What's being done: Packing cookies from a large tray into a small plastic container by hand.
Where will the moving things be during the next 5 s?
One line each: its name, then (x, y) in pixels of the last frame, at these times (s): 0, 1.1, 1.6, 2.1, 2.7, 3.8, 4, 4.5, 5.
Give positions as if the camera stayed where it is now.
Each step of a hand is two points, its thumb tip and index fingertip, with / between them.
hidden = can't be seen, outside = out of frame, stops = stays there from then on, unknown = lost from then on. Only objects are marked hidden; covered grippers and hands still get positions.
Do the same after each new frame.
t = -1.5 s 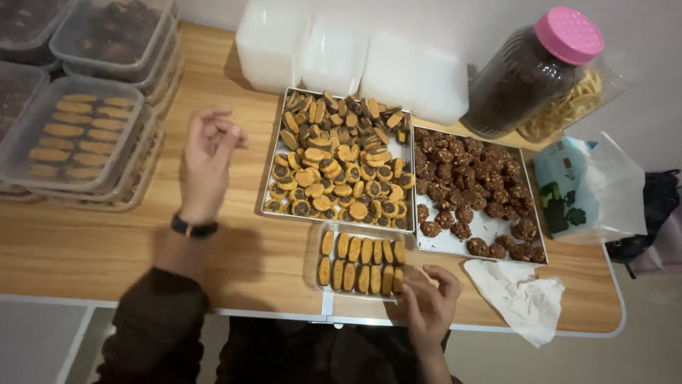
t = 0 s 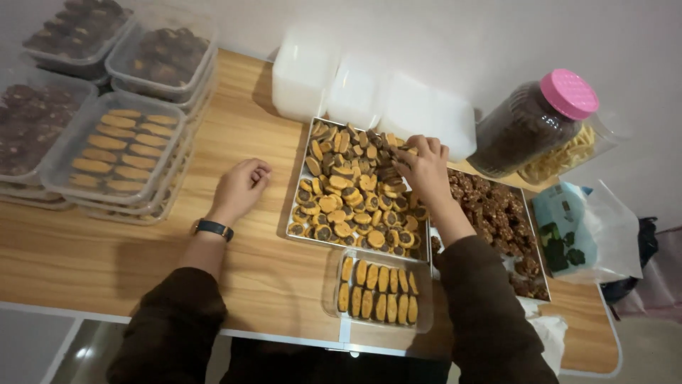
oblong golden chocolate cookie: (403, 156) (417, 172) (413, 274) (358, 267) (356, 270) stops
right hand: (397, 165)/(401, 157) (429, 180)/(429, 178) (418, 289)/(422, 278) (361, 279)/(366, 274) (366, 288)/(364, 257) (350, 287)/(357, 261) (349, 287)/(357, 262) (352, 288)/(359, 260) (344, 294)/(344, 268)

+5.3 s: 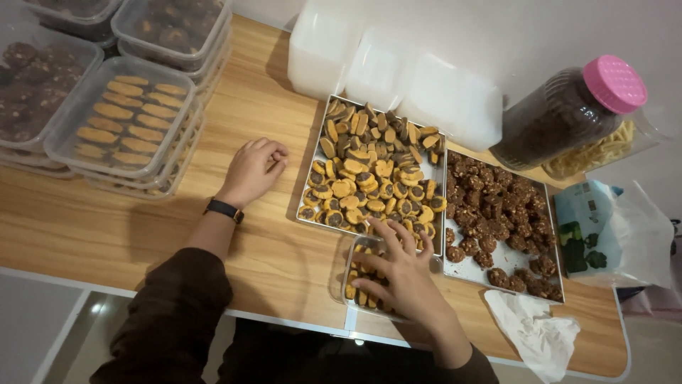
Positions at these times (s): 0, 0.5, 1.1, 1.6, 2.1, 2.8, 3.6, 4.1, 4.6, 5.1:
oblong golden chocolate cookie: hidden hidden hidden hidden (361, 154) (358, 149) (379, 165) (369, 286) stops
right hand: (350, 283)/(348, 259) (351, 283)/(353, 258) (364, 282)/(362, 254) (422, 181)/(417, 174) (371, 169)/(371, 155) (372, 153)/(372, 154) (393, 167)/(397, 166) (370, 303)/(379, 296) (360, 299)/(367, 296) (367, 309)/(361, 281)

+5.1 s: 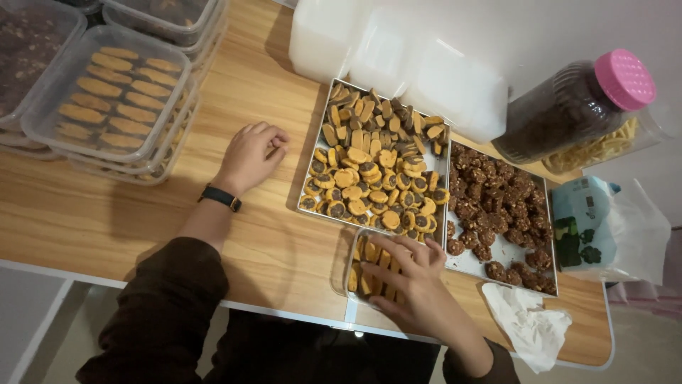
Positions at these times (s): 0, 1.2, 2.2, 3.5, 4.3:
right hand: (369, 303)/(364, 274) (387, 284)/(351, 286) (391, 280)/(346, 277) (400, 159)/(403, 158) (404, 138)/(406, 128)

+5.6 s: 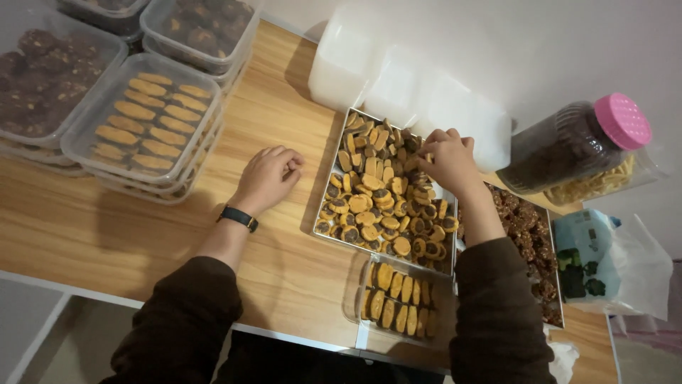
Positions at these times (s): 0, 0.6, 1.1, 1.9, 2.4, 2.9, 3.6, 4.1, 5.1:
oblong golden chocolate cookie: (415, 161) (416, 273) (397, 282) stops
right hand: (417, 164)/(422, 159) (429, 273)/(425, 265) (400, 282)/(404, 277) (393, 301)/(402, 273) (392, 299)/(401, 276) (395, 294)/(399, 272) (482, 304)/(498, 279) (529, 364)/(538, 307) (456, 294)/(456, 281)

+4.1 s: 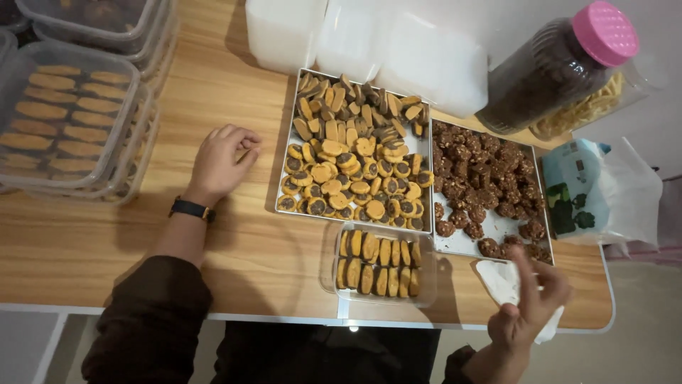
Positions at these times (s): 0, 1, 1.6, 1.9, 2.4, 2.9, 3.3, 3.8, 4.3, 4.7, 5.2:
oblong golden chocolate cookie: hidden hidden hidden (345, 97) (345, 106) (380, 247) (373, 270) (369, 274) stops
right hand: (510, 311)/(519, 252) (433, 251)/(433, 237) (358, 110)/(357, 99) (341, 97)/(346, 87) (350, 105)/(348, 95) (373, 243)/(376, 231) (378, 285)/(381, 273) (383, 289)/(382, 265) (369, 294)/(369, 257) (379, 253)/(375, 229) (368, 281)/(371, 249)

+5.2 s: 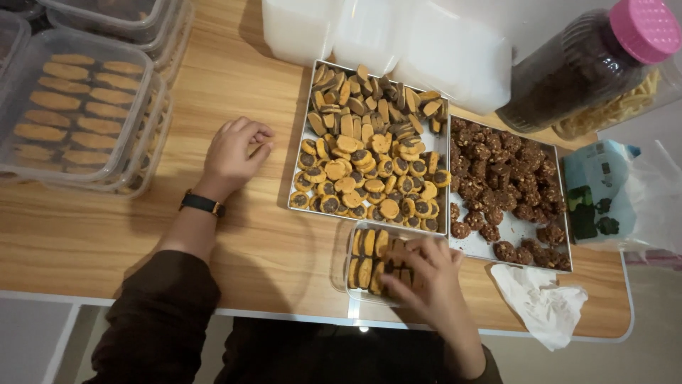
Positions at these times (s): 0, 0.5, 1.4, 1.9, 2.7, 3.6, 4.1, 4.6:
oblong golden chocolate cookie: hidden hidden hidden hidden hidden (355, 129) (410, 187) (405, 244)
right hand: (379, 282)/(384, 250) (373, 294)/(381, 262) (376, 294)/(383, 255) (373, 296)/(383, 262) (395, 163)/(399, 156) (361, 132)/(364, 124) (427, 200)/(429, 191) (406, 259)/(411, 251)

